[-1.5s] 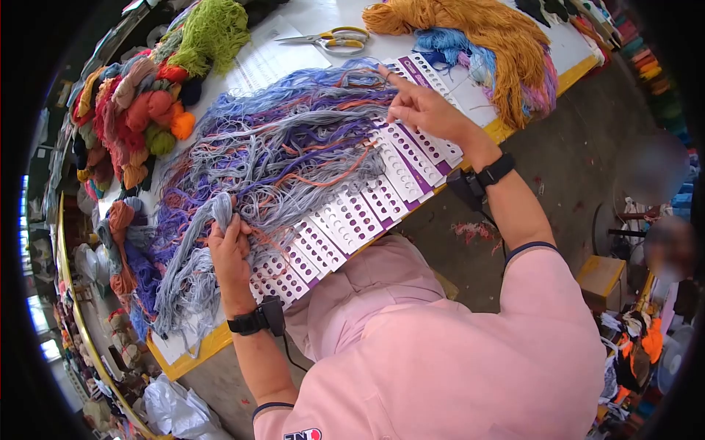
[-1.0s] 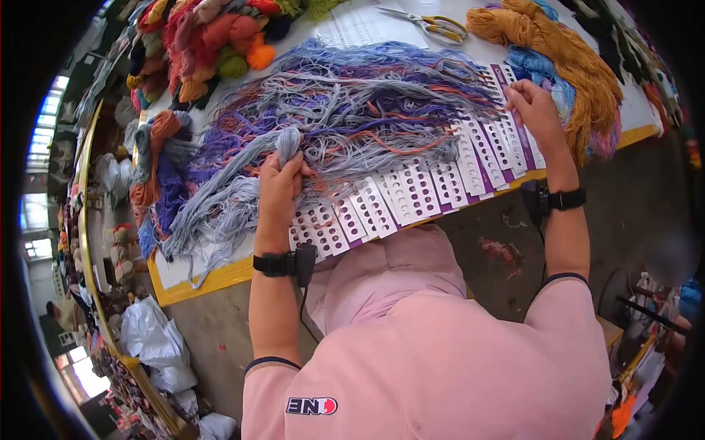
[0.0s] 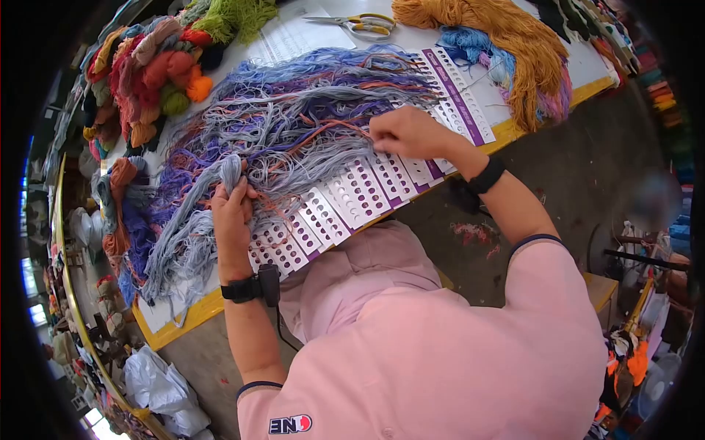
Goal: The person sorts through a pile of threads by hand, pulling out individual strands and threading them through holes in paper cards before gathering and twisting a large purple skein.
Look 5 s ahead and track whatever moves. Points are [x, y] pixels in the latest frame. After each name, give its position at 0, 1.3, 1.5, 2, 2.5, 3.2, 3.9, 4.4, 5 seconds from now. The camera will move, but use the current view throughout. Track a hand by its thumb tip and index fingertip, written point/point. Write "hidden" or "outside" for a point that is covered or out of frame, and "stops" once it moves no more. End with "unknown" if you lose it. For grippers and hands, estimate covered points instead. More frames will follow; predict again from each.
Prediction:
light blue thread skein: [193, 209] [193, 206] [194, 206] [195, 205] [193, 205] [193, 206] [178, 229] [175, 229] [189, 212]
white and purple punched thread card: [416, 165] [416, 154] [417, 151] [419, 146] [416, 147] [417, 144] [412, 130] [411, 138] [411, 138]
left hand: [242, 180]/[242, 164] [243, 179]/[243, 163] [242, 179]/[242, 163] [242, 179]/[242, 164] [241, 180]/[243, 164] [241, 179]/[242, 164] [240, 183]/[246, 185] [240, 183]/[245, 183] [234, 192]/[242, 198]
right hand: [378, 142]/[378, 133] [403, 118]/[387, 111] [408, 117]/[397, 115] [433, 177]/[422, 142] [434, 181]/[424, 155] [437, 167]/[438, 151] [432, 129]/[429, 113] [438, 115]/[432, 89] [429, 126]/[431, 96]

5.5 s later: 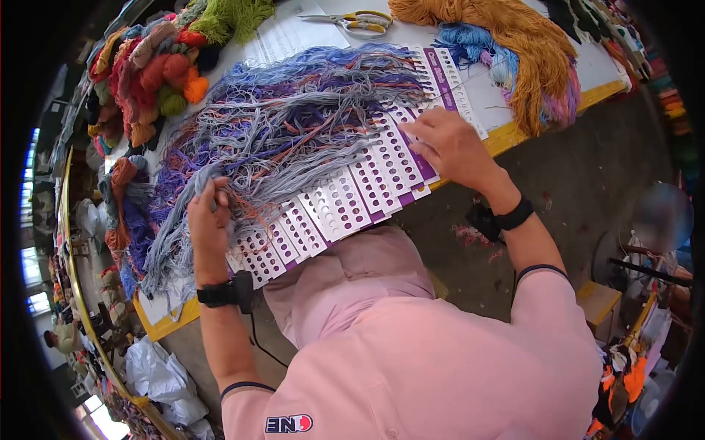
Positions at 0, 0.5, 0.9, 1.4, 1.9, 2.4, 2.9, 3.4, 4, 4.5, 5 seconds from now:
light blue thread skein: [182, 214] [184, 200] [212, 190] [204, 200] [202, 200] [204, 203] [204, 201] [203, 203] [203, 203] [196, 198] [182, 231]
light blue thread strand: hidden hidden hidden hidden hidden hidden [288, 169] [289, 171] [289, 174] [283, 192] [453, 111]
left hand: [208, 182]/[222, 181] [241, 102]/[259, 100] [290, 135]/[309, 125] [283, 160]/[300, 146] [276, 169]/[296, 155] [274, 172]/[292, 161] [257, 172]/[280, 160] [253, 174]/[279, 160] [252, 174]/[280, 161] [197, 180]/[202, 182] [114, 250]/[110, 240]
right hand: [418, 145]/[410, 124] [410, 140]/[393, 121] [316, 147]/[320, 148] [293, 168]/[294, 172] [289, 176]/[292, 181] [295, 168]/[293, 174] [303, 166]/[303, 172] [305, 166]/[298, 174] [300, 163]/[292, 175] [310, 183]/[311, 189] [584, 82]/[592, 93]

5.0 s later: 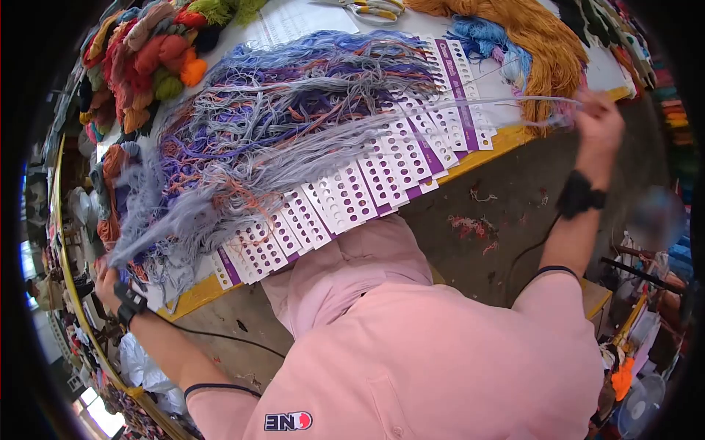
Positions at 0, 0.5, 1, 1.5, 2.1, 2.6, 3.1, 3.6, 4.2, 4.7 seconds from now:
light blue thread skein: [176, 220] [257, 133] [278, 127] [273, 133] [238, 148] [242, 146] [232, 152] [230, 153] [226, 156] [224, 156]
light blue thread strand: [463, 104] [497, 119] [505, 116] [509, 117] [312, 119] hidden hidden hidden hidden hidden
white and purple punched thread card: [416, 145] [415, 150] [422, 145] [426, 148] [427, 151] [390, 198] stops
left hand: [107, 243]/[102, 233] [370, 123]/[384, 126] [397, 128]/[401, 124] [386, 118]/[385, 120] [195, 121]/[197, 124] [334, 114]/[362, 108] [326, 128]/[356, 120] [326, 135]/[354, 128] [313, 138]/[344, 126] [315, 137]/[343, 127]
right hand: [597, 91]/[603, 102] [411, 118]/[411, 119] [411, 118]/[414, 118] [411, 120]/[414, 117] [412, 118]/[418, 124] [380, 130]/[377, 124] [350, 148]/[351, 154] [344, 149]/[342, 153] [353, 153]/[346, 156] [343, 157]/[343, 161]

